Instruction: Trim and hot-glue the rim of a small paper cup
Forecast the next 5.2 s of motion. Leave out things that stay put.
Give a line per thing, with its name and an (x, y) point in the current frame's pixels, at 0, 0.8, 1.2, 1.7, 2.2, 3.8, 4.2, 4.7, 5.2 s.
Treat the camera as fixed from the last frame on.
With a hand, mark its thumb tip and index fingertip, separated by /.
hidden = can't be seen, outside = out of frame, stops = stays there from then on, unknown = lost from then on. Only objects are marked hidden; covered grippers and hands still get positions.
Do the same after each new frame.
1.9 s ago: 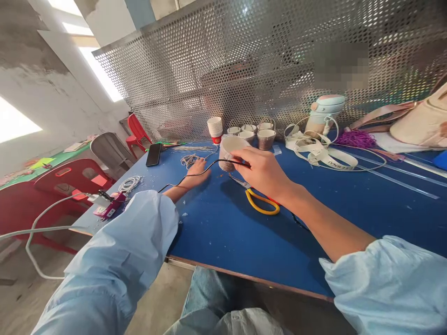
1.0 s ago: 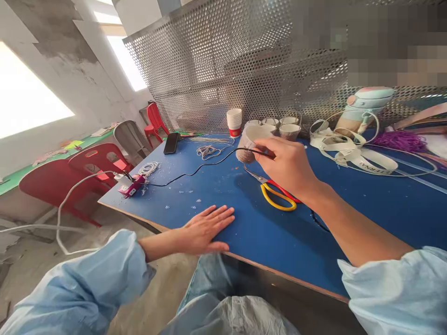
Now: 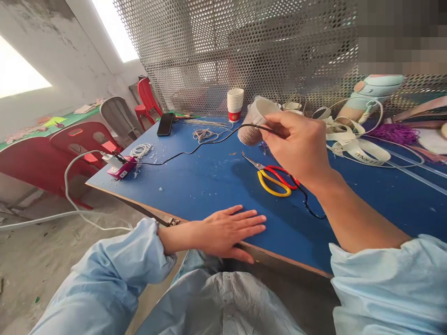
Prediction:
twine-wrapped paper cup with lace rim: (256, 121) (257, 122) (257, 119) (259, 116) (264, 113) (265, 112) (268, 110) (271, 108) (275, 105)
black power cord: (242, 127) (235, 133) (236, 133) (237, 134) (240, 131) (241, 130) (242, 131) stops
left hand: (250, 263)/(267, 229) (166, 170)/(164, 165) (164, 164)/(161, 158) (183, 172)/(183, 174) (172, 173)/(167, 163) (161, 182)/(163, 171) (175, 171)/(172, 161) (180, 169)/(181, 161) (195, 163)/(195, 154)
right hand: (262, 129)/(256, 129) (266, 128)/(262, 123) (268, 128)/(265, 120) (271, 125)/(268, 116) (276, 120)/(278, 107) (280, 123)/(280, 105) unknown

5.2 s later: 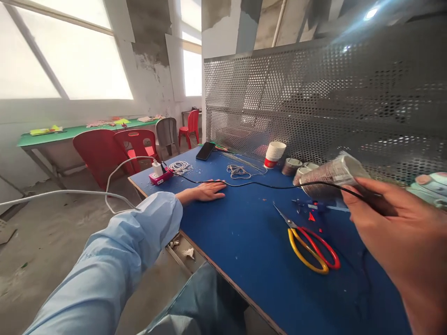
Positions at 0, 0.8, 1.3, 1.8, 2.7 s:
twine-wrapped paper cup with lace rim: (330, 178) (317, 179) (282, 192) (266, 216) (267, 216)
black power cord: (290, 187) (287, 185) (261, 185) (251, 199) (236, 203)
left hand: (221, 193)/(223, 184) (254, 277)/(272, 253) (194, 184)/(189, 180) (184, 211)/(190, 209) (181, 223)/(189, 214)
right hand: (345, 192)/(348, 178) (331, 192)/(326, 184) (286, 202)/(280, 198) (279, 222)/(280, 209) (282, 213)/(283, 207)

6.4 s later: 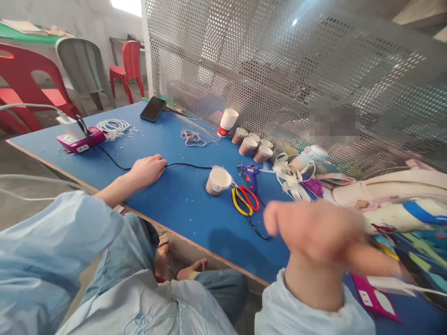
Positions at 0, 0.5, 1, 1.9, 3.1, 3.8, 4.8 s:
red and yellow scissors: (242, 197) (240, 198) (238, 194) (301, 186) (284, 205) stops
black power cord: (192, 166) (220, 159) (220, 161) (199, 151) stops
left hand: (163, 167)/(163, 171) (209, 162)/(216, 162) (208, 171)/(215, 168) (202, 168)/(206, 171) (229, 189)/(231, 171) (217, 194)/(225, 177) (223, 170)/(224, 172)
right hand: (297, 223)/(275, 231) (249, 194)/(245, 196) (246, 201)/(242, 193) (299, 192)/(310, 184) (220, 190)/(230, 171) (229, 198)/(225, 181) (248, 177)/(250, 172)

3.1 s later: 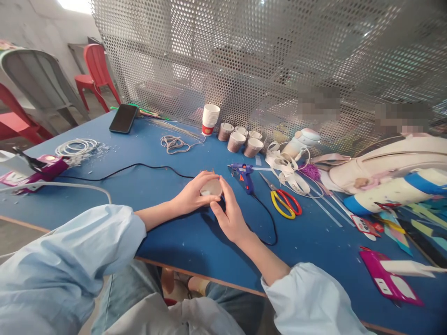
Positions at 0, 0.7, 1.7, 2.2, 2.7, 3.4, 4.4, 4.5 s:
twine-wrapped paper cup with lace rim: (212, 189) (207, 193) (212, 195) (210, 200) (208, 195) (200, 185) (204, 186) (204, 186)
blue hot glue gun: (242, 173) (242, 173) (242, 172) (245, 178) (247, 184) (242, 197) (233, 204) (231, 205)
left hand: (220, 199)/(220, 177) (209, 206)/(215, 183) (209, 179)/(212, 180) (205, 198)/(218, 201) (210, 196)/(216, 185) (201, 167)/(204, 171) (204, 177)/(199, 187) (204, 177)/(199, 188)
right hand: (211, 203)/(219, 177) (223, 207)/(216, 189) (241, 177)/(242, 170) (240, 181)/(242, 180) (242, 188)/(244, 188) (230, 200)/(233, 209) (221, 207)/(226, 214) (221, 208)/(225, 215)

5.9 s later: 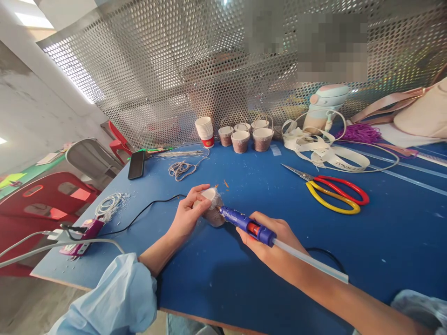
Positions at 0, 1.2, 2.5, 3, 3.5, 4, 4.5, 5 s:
twine-wrapped paper cup with lace rim: (213, 207) (216, 213) (217, 215) (219, 213) (218, 212) (218, 213) (215, 210) (218, 214)
blue hot glue gun: (247, 225) (259, 217) (271, 202) (283, 211) (287, 221) (291, 224) (292, 221) (287, 221)
left hand: (209, 200)/(207, 210) (218, 219)/(213, 226) (187, 203)/(191, 209) (220, 221)/(219, 224) (220, 217)/(225, 217) (223, 223)/(226, 225) (234, 241)/(228, 229) (216, 222)/(220, 221)
right hand: (241, 229)/(250, 238) (246, 220)/(257, 230) (254, 207)/(262, 222) (264, 215)/(272, 226) (270, 224)/(278, 233) (273, 227)/(281, 236) (274, 225)/(278, 232) (271, 225)/(273, 232)

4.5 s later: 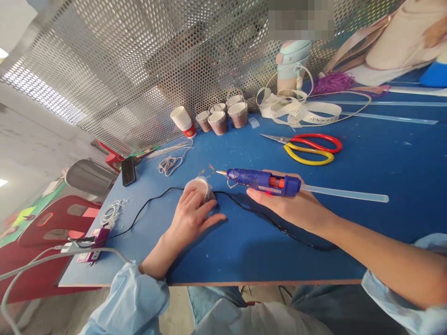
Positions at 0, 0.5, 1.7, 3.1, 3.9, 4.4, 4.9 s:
blue hot glue gun: (263, 181) (260, 183) (245, 199) (244, 205) (245, 203) (248, 199) (249, 196)
left hand: (222, 215)/(216, 206) (201, 202)/(204, 200) (200, 194)/(202, 195) (200, 195)/(202, 200) (198, 203)/(194, 206) (200, 197)/(199, 201) (203, 194)/(202, 204)
right hand: (247, 189)/(253, 195) (246, 190)/(250, 197) (235, 204)/(250, 212) (239, 210)/(251, 217) (237, 209)/(253, 215) (238, 204)/(250, 213) (236, 201)/(250, 212)

